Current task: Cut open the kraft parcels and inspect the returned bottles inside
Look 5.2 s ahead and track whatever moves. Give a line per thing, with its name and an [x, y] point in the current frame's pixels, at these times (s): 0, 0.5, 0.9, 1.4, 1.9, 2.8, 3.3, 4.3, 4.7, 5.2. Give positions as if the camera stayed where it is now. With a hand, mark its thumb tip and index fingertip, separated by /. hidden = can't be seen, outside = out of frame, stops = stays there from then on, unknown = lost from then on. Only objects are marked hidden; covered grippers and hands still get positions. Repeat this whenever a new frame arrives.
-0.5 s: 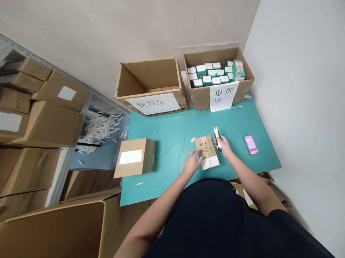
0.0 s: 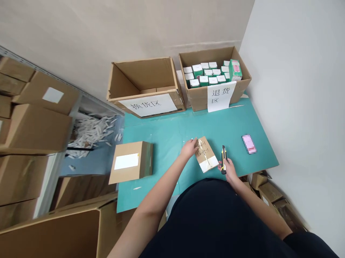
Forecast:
yellow and black utility knife: [223, 159] [224, 143] [231, 159] [229, 156] [231, 159] [233, 165] [229, 155] [234, 166] [239, 158] [237, 147]
left hand: [198, 147]/[197, 137] [198, 165]/[195, 149] [200, 168]/[204, 149] [200, 167]/[204, 149] [201, 166]/[204, 149] [201, 166]/[203, 149] [201, 166]/[203, 149] [201, 167]/[203, 150] [202, 166]/[203, 149] [199, 167]/[202, 156]
right hand: [224, 158]/[224, 160] [224, 144]/[224, 144] [230, 160]/[229, 156] [230, 162]/[228, 154] [233, 164]/[230, 156] [236, 169]/[232, 161] [230, 160]/[228, 152] [234, 170]/[230, 162] [238, 163]/[238, 157] [237, 152]/[238, 148]

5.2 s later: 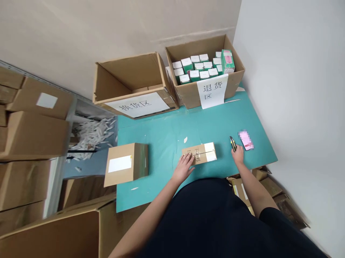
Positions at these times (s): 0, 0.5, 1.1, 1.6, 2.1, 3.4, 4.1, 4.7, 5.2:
left hand: [193, 167]/[195, 156] [193, 164]/[197, 157] [195, 164]/[198, 158] [195, 161]/[198, 157] [194, 166]/[198, 164] [190, 159]/[190, 159] [183, 160]/[186, 155] [190, 164]/[192, 159] [188, 164]/[191, 157]
right hand: [233, 149]/[235, 145] [212, 148]/[210, 142] [204, 153]/[199, 148] [203, 145]/[199, 146] [202, 141]/[201, 138] [206, 157]/[208, 156] [212, 152]/[211, 152] [196, 151]/[193, 150] [194, 154]/[190, 151]

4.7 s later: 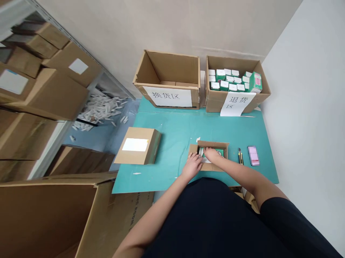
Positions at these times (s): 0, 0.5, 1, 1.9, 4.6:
small kraft parcel with handwriting: [212, 156] [212, 158] [212, 158] [211, 154] [213, 141]
green and white product box: [215, 153] [215, 153] [214, 154] [205, 152] [209, 161]
left hand: [200, 163]/[203, 159] [199, 163]/[203, 157] [197, 162]/[200, 153] [194, 153]/[195, 154] [204, 169]/[212, 155]
right hand: [208, 153]/[205, 151] [205, 155]/[201, 151] [203, 154]/[201, 151] [208, 157]/[206, 144] unknown

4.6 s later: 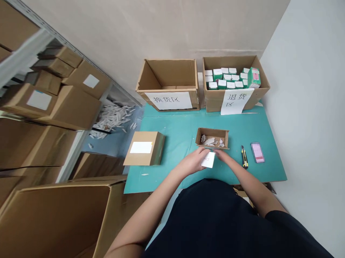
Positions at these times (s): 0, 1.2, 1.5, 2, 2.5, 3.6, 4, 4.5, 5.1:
green and white product box: [208, 159] [207, 162] [206, 159] [204, 163] [198, 163] stops
left hand: [204, 166]/[211, 153] [207, 170]/[204, 154] [203, 163]/[203, 154] [205, 172]/[199, 155] [197, 170]/[197, 154] [196, 163]/[195, 156] [193, 161]/[193, 161] [193, 162]/[192, 157] [193, 161]/[192, 157]

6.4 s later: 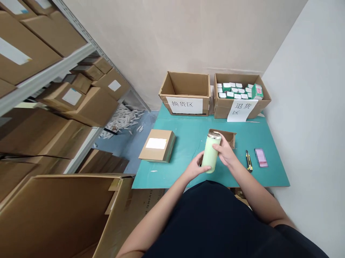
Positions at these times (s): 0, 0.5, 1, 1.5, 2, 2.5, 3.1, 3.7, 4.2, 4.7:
pale green bottle: [211, 153] [210, 151] [210, 151] [210, 155] [211, 159] [212, 171] [209, 161] [206, 162] [205, 162] hidden
left hand: [210, 167]/[209, 153] [210, 167]/[207, 151] [209, 168]/[206, 152] [203, 172]/[210, 158] [210, 177]/[207, 159] [204, 161]/[203, 153] [202, 157]/[205, 157] [202, 156]/[204, 157] [203, 155]/[203, 157] [204, 160]/[205, 155]
right hand: [213, 145]/[213, 133] [214, 142]/[217, 131] [214, 143]/[217, 130] [214, 148]/[210, 137] [209, 161]/[213, 144] [212, 177]/[215, 161] [209, 169]/[210, 154] [208, 168]/[201, 159] [208, 168]/[201, 162] [212, 160]/[212, 156]

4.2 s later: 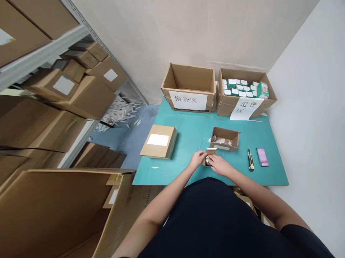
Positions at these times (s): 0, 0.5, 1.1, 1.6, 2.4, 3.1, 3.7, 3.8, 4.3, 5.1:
green and white product box: [210, 158] [213, 159] [210, 159] [209, 159] [209, 161] [193, 126] [180, 62] [179, 66] [180, 89] [177, 85]
left hand: [207, 154]/[207, 156] [209, 158]/[208, 153] [203, 162]/[208, 156] [205, 167]/[208, 158] [207, 165]/[206, 155] [191, 131]/[185, 121] [177, 63]/[176, 55] [176, 65]/[177, 59] [178, 90]/[179, 88] [177, 82]/[179, 78]
right hand: [212, 166]/[205, 160] [216, 159]/[216, 154] [213, 163]/[212, 161] [213, 165]/[211, 162] [212, 164]/[210, 158] [200, 129]/[197, 121] [183, 62]/[185, 58] [182, 65]/[184, 62] [178, 92]/[179, 91] [188, 82]/[189, 80]

